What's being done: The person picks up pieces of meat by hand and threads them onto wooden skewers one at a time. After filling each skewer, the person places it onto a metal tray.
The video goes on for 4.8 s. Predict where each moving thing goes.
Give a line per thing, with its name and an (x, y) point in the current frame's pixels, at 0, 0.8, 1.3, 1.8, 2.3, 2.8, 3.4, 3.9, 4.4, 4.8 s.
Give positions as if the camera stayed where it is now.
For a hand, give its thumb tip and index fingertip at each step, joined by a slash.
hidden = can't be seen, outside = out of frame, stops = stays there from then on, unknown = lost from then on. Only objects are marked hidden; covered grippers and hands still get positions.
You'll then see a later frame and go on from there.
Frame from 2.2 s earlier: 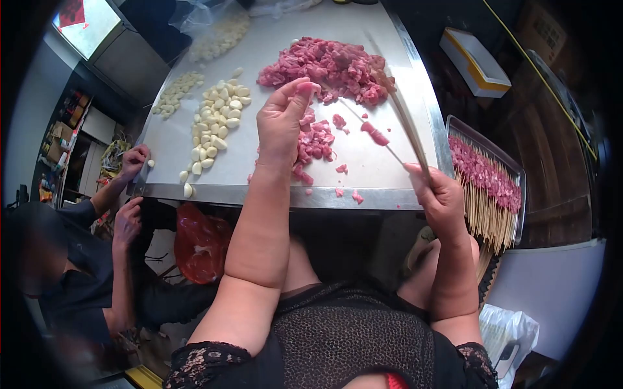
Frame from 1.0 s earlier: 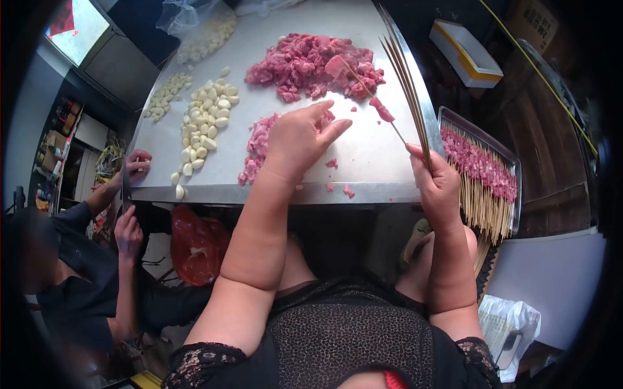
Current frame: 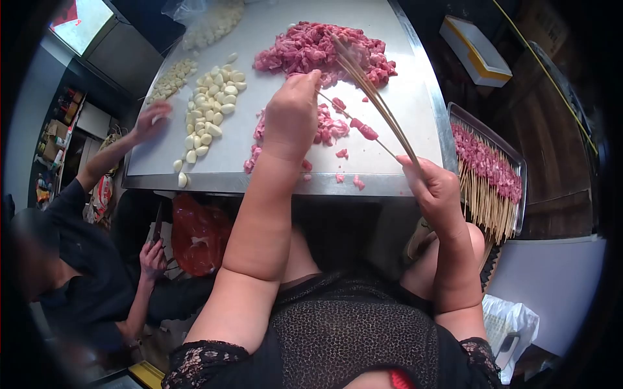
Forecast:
bunch of bare wooden skewers: (386, 115) (383, 112) (388, 113) (398, 108) (384, 109) (400, 109) (444, 100) (424, 101) (395, 111) (386, 113)
wooden skewer with meat: (363, 128) (359, 128) (363, 126) (369, 125) (356, 127) (368, 123) (412, 113) (397, 117) (377, 139) (374, 143)
flat slice of pink meat: (325, 65) (300, 75) (307, 75) (320, 77) (326, 95) hidden hidden hidden hidden hidden
small raw meat piece: hidden hidden hidden hidden hidden hidden hidden (326, 93) (300, 76) (293, 68)
left hand: (319, 87)/(317, 73) (288, 69)/(296, 69) (297, 72)/(310, 71) (319, 78)/(332, 72) (306, 81)/(321, 79) (359, 105)/(365, 110) (337, 87)/(348, 79) (327, 75)/(329, 71) (302, 75)/(294, 64) (292, 68)/(283, 59)
right hand: (408, 169)/(403, 157) (403, 169)/(396, 158) (406, 170)/(400, 157) (409, 169)/(402, 161) (399, 169)/(392, 158) (403, 170)/(396, 159) (432, 153)/(424, 139) (420, 155)/(412, 145) (414, 172)/(405, 162) (409, 176)/(400, 165)

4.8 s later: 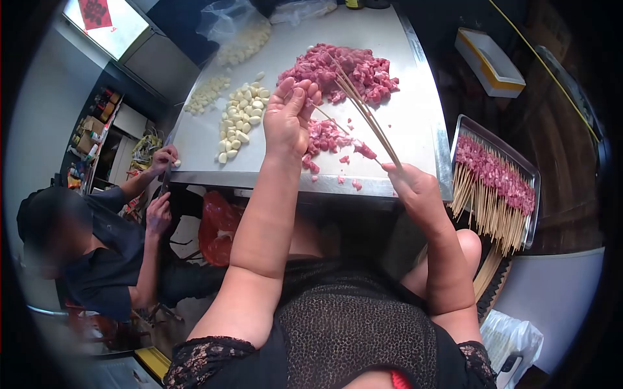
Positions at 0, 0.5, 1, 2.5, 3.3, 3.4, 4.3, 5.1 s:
bunch of bare wooden skewers: (374, 124) (372, 125) (375, 125) (425, 113) (400, 126) (399, 125) (399, 128) (398, 131)
wooden skewer with meat: (363, 149) (363, 149) (364, 148) (400, 125) (378, 140) stops
small raw meat piece: (300, 89) (304, 90) (311, 94) hidden (359, 117) stops
left hand: (299, 90)/(293, 82) (298, 91)/(295, 82) (305, 95)/(305, 87) (334, 145)/(328, 143) (316, 122)/(320, 110) (317, 121)/(323, 110) (333, 121)/(326, 135) (299, 163)/(301, 160)
right hand: (394, 176)/(387, 167) (393, 175)/(387, 164) (396, 174)/(390, 165) (421, 158)/(414, 149) (406, 170)/(398, 162) stops

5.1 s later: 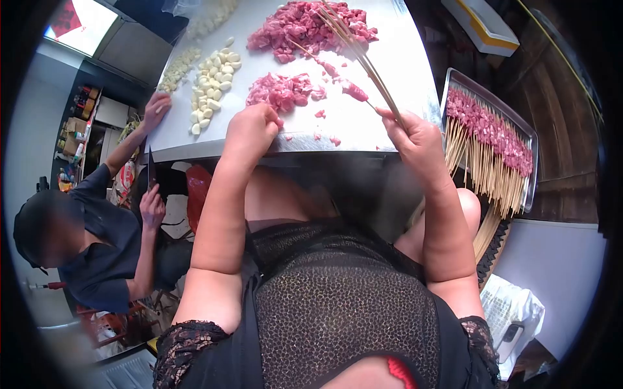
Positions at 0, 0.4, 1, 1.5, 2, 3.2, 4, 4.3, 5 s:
bunch of bare wooden skewers: (375, 78) (362, 80) (342, 87) (351, 84) (339, 88) (346, 89) (346, 84) (350, 82) (381, 96)
wooden skewer with meat: (352, 90) (342, 98) (334, 111) (342, 108) (334, 115) (336, 116) (326, 104) (330, 100) (349, 111)
small raw meat piece: (330, 69) (320, 80) (311, 94) (317, 91) hidden hidden hidden hidden hidden
small raw meat piece: (277, 123) (257, 82) (264, 68) (267, 68) (261, 65) (262, 67) (290, 61) (305, 71) (320, 74)
left hand: (270, 123)/(272, 119) (257, 80)/(268, 77) (257, 72)/(270, 66) (262, 72)/(271, 65) (255, 71)/(264, 64) (258, 71)/(272, 66) (280, 60)/(296, 60) (298, 57)/(322, 56) (300, 62)/(341, 62)
right hand: (390, 123)/(381, 111) (382, 128)/(372, 118) (377, 134)/(368, 124) (383, 133)/(376, 125) (381, 138)/(370, 126) (383, 140)/(372, 130) (359, 142)/(348, 131) (366, 134)/(358, 123) (376, 155)/(369, 143)

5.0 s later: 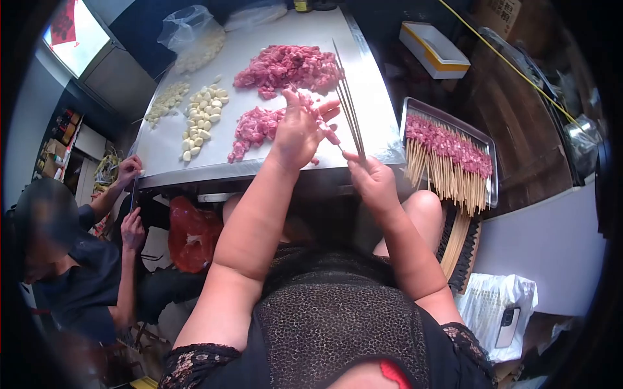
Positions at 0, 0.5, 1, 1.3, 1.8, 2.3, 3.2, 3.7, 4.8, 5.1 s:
bunch of bare wooden skewers: (351, 119) (348, 144) (342, 159) (342, 167) (366, 187) (352, 199) (383, 189) (356, 191) (343, 187) (345, 187)
wooden skewer with meat: (327, 131) (326, 150) (317, 167) (308, 169) (324, 163) (315, 188) (349, 170) (319, 189) (310, 195) (311, 196)
small raw meat piece: (307, 102) (311, 116) (295, 135) hidden hidden hidden hidden hidden hidden hidden
small raw meat piece: hidden hidden hidden hidden hidden hidden (285, 121) (264, 143) (263, 153) (269, 154)
left hand: (292, 93)/(319, 94) (326, 152)/(340, 151) (305, 154)/(324, 162) (290, 146)/(308, 147) (271, 137)/(302, 132) (288, 155)/(301, 155) (289, 134)/(287, 129) (265, 140)/(270, 134) (257, 156)/(269, 150) (263, 158)/(275, 150)
right hand: (350, 164)/(344, 157) (344, 190)/(339, 181) (340, 201)/(335, 192) (339, 210)/(335, 200) (356, 215)/(347, 206) (346, 231)/(339, 224) (370, 219)/(364, 211) (355, 228)/(349, 220) (351, 232)/(346, 224) (350, 233)/(345, 225)

